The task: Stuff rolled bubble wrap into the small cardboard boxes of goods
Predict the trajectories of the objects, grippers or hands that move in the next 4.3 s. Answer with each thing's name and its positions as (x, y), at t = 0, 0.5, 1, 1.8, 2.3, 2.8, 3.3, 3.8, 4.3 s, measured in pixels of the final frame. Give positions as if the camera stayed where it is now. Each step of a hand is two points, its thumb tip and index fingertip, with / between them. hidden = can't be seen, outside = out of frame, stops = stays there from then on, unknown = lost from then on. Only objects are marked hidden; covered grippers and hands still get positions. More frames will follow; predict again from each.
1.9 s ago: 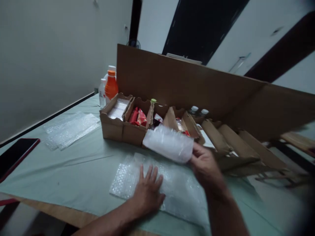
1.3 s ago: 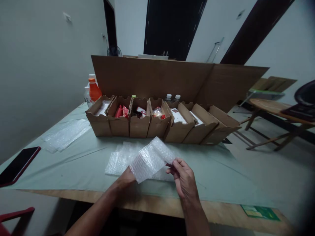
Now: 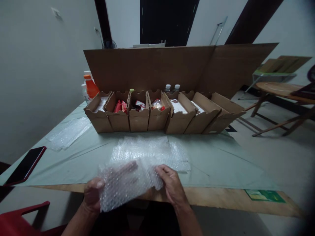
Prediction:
clear bubble wrap sheet: (129, 184) (148, 154) (150, 156) (152, 152) stops
clear bubble wrap sheet: (101, 104) (101, 104) (101, 104) (101, 104) (101, 104) (101, 104) (106, 106) (115, 110) (141, 166)
left hand: (105, 179)/(118, 165) (123, 154)/(121, 155) (126, 154)/(126, 154) (126, 146)/(124, 135) (140, 162)/(137, 148) (140, 158)/(137, 145) (138, 159)/(137, 145) (139, 161)/(136, 146) (119, 161)/(136, 160)
right hand: (157, 167)/(156, 173) (173, 151)/(174, 156) (180, 151)/(179, 154) (176, 147)/(179, 143) (155, 152)/(157, 145) (109, 105)/(107, 106) unknown

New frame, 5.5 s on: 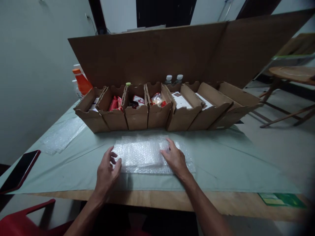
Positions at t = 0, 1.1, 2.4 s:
clear bubble wrap sheet: (142, 153) (148, 149) (153, 152)
stack of bubble wrap sheets: (150, 157) (146, 154) (138, 154)
left hand: (124, 159)/(120, 148) (152, 163)/(154, 155) (150, 165)/(150, 162)
right hand: (163, 150)/(165, 139) (166, 149)/(168, 150) (160, 147)/(161, 152)

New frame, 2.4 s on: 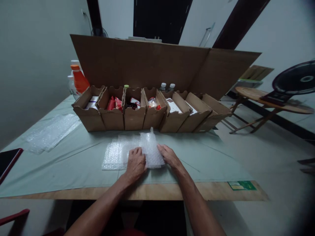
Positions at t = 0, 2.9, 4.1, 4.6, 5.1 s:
stack of bubble wrap sheets: (133, 153) (40, 148) (38, 150) stops
left hand: (145, 162)/(145, 159) (67, 137)/(63, 128) (83, 156)/(81, 153) (84, 156)/(83, 154) (84, 157)/(84, 155)
right hand: (156, 145)/(156, 150) (123, 168)/(125, 169) (129, 169)/(130, 165) (129, 170)/(129, 166) (127, 173)/(126, 171)

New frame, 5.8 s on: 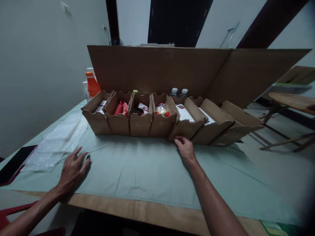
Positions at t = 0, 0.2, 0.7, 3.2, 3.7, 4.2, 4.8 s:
left hand: (89, 160)/(89, 155) (117, 154)/(122, 145) (157, 122)/(161, 116) (152, 125)/(155, 121) (154, 157)/(154, 144) (155, 160)/(154, 150) (155, 158)/(154, 151)

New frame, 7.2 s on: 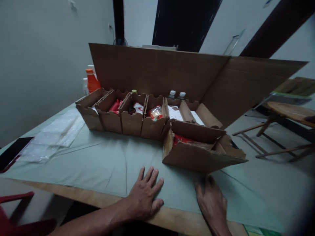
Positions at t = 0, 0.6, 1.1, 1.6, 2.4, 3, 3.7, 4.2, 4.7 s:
small bubble wrap strip: hidden hidden hidden (56, 124) (84, 142) (121, 165) (124, 166) (130, 159) (132, 160)
left hand: (164, 204)/(164, 180) (152, 233)/(159, 211) (89, 168)/(96, 158) (60, 126)/(61, 126) unknown
right hand: (197, 180)/(201, 173) (146, 176)/(146, 164) (101, 182)/(95, 168) (97, 189)/(92, 175) (90, 187)/(85, 161) (140, 172)/(132, 170) (138, 164)/(136, 157) (143, 155)/(145, 153) (130, 167)/(128, 159)

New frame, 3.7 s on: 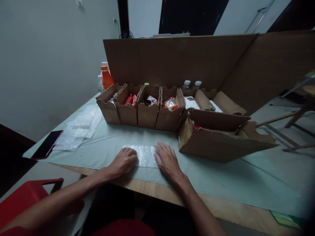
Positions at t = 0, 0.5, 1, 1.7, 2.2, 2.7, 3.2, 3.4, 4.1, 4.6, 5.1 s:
small bubble wrap strip: (144, 156) (149, 150) (151, 150) (150, 150) (146, 157) (145, 156) (142, 155) stops
left hand: (133, 160)/(136, 159) (129, 149)/(131, 142) (139, 157)/(144, 153) (129, 156)/(133, 150) (136, 138)/(140, 138) (127, 185)/(139, 176) (135, 166)/(138, 157) (136, 164)/(137, 153) (136, 163)/(138, 150) (136, 163)/(137, 150) (138, 163)/(139, 153)
right hand: (158, 154)/(154, 147) (162, 146)/(162, 144) (150, 156)/(147, 149) (171, 164)/(166, 158) (143, 184)/(140, 181) (154, 178)/(146, 175) (149, 171)/(150, 160) (149, 168)/(150, 158) (151, 162)/(150, 155) (154, 174)/(150, 165) (150, 176)/(143, 165)

